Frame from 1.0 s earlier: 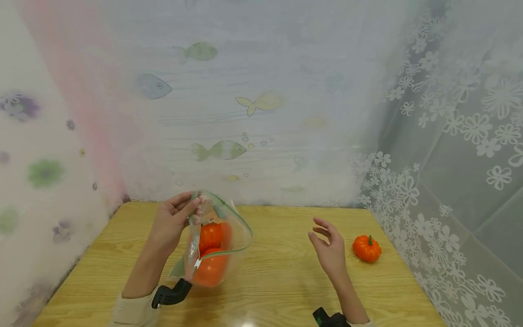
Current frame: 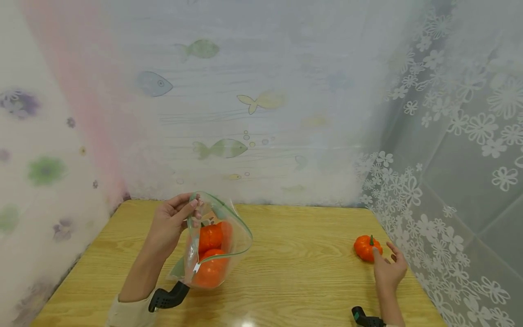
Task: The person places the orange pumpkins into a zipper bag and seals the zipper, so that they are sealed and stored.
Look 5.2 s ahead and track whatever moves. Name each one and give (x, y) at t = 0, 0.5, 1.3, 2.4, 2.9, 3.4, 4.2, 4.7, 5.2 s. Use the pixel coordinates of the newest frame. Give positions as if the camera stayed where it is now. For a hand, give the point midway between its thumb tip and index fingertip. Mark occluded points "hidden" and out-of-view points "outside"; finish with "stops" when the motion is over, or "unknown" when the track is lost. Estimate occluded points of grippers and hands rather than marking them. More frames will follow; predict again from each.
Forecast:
small orange pumpkin: (368, 249) (368, 248) (368, 247) (365, 241) (348, 240) (331, 242) (304, 244) (287, 243) (277, 236)
small orange pumpkin: (212, 237) (210, 239) (210, 241) (213, 238) (214, 239) (217, 242) stops
left hand: (197, 199) (197, 200) (196, 204) (200, 200) (199, 201) (203, 205) (208, 207) stops
right hand: (377, 245) (371, 247) (370, 247) (366, 242) (348, 240) (331, 240) (303, 242) (287, 239) (279, 233)

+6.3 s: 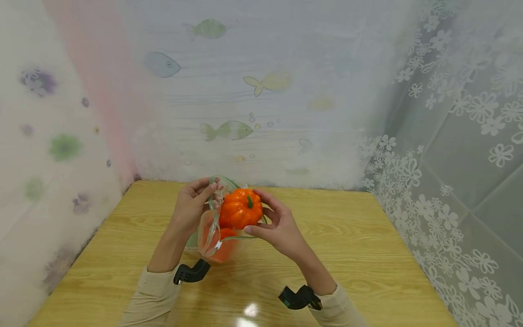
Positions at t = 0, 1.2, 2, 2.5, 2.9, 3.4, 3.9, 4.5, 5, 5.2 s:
clear zipper bag with green seal: (222, 223) (222, 213) (222, 203) (224, 202) (226, 204) (225, 201) (225, 205) (224, 207) (229, 202) (230, 200)
small orange pumpkin: (241, 209) (237, 196) (234, 191) (231, 194) (231, 197) (230, 196) (229, 200) (228, 201) (234, 196) (238, 194)
left hand: (217, 182) (225, 168) (224, 160) (222, 161) (225, 167) (226, 167) (229, 172) (227, 176) (218, 174) (211, 174)
right hand: (246, 207) (234, 195) (230, 190) (242, 180) (250, 177) (244, 177) (238, 184) (245, 185) (259, 173) (262, 167)

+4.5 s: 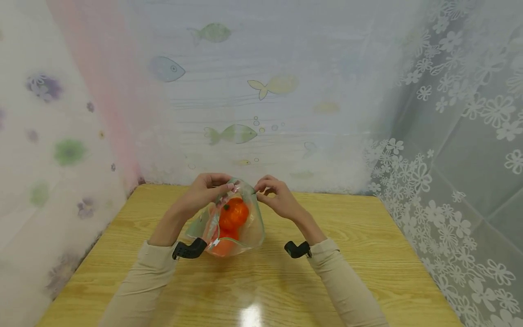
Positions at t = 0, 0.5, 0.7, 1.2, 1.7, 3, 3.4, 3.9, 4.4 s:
clear zipper bag with green seal: (231, 218) (236, 214) (237, 212) (244, 206) (248, 205) (255, 208) (257, 208) (261, 210) (262, 213)
small orange pumpkin: (235, 213) (241, 207) (245, 205) (256, 202) (260, 200) (267, 206) (269, 205) (271, 209) (270, 214)
left hand: (233, 187) (224, 185) (217, 185) (208, 197) (203, 183) (210, 169) (216, 165) (221, 168) (221, 170)
right hand: (252, 194) (266, 182) (269, 176) (279, 171) (295, 168) (304, 163) (297, 147) (241, 159) (223, 168)

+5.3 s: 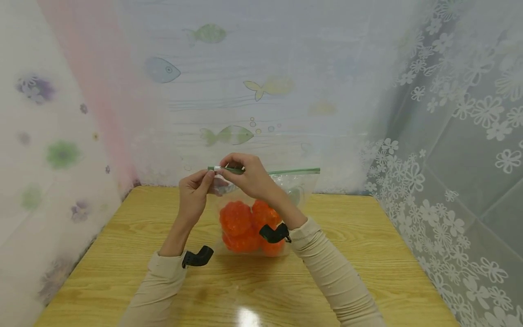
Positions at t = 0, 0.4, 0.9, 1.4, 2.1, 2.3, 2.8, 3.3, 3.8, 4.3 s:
small orange pumpkin: (266, 214) (264, 214) (263, 213) (265, 213) (267, 214) (267, 213) (269, 215) (275, 221) (274, 222) (269, 217)
left hand: (216, 173) (212, 173) (210, 171) (211, 172) (218, 173) (217, 173) (218, 177) (220, 183) (218, 184) (216, 179)
right hand: (217, 171) (217, 171) (218, 169) (225, 170) (229, 172) (230, 172) (233, 174) (240, 181) (245, 182) (246, 178)

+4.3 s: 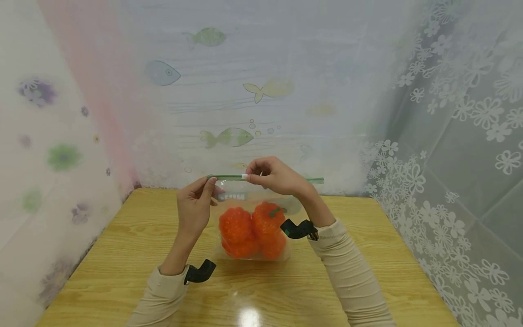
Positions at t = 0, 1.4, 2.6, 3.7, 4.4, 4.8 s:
clear zipper bag with green seal: (257, 217) (255, 217) (255, 220) (256, 222) (257, 226) (262, 232)
small orange pumpkin: (268, 218) (269, 217) (269, 218) (270, 219) (273, 225) (277, 229)
left hand: (215, 181) (211, 183) (208, 182) (204, 189) (206, 192) (207, 184)
right hand: (245, 180) (259, 179) (290, 181) (304, 179) (309, 187) (315, 181)

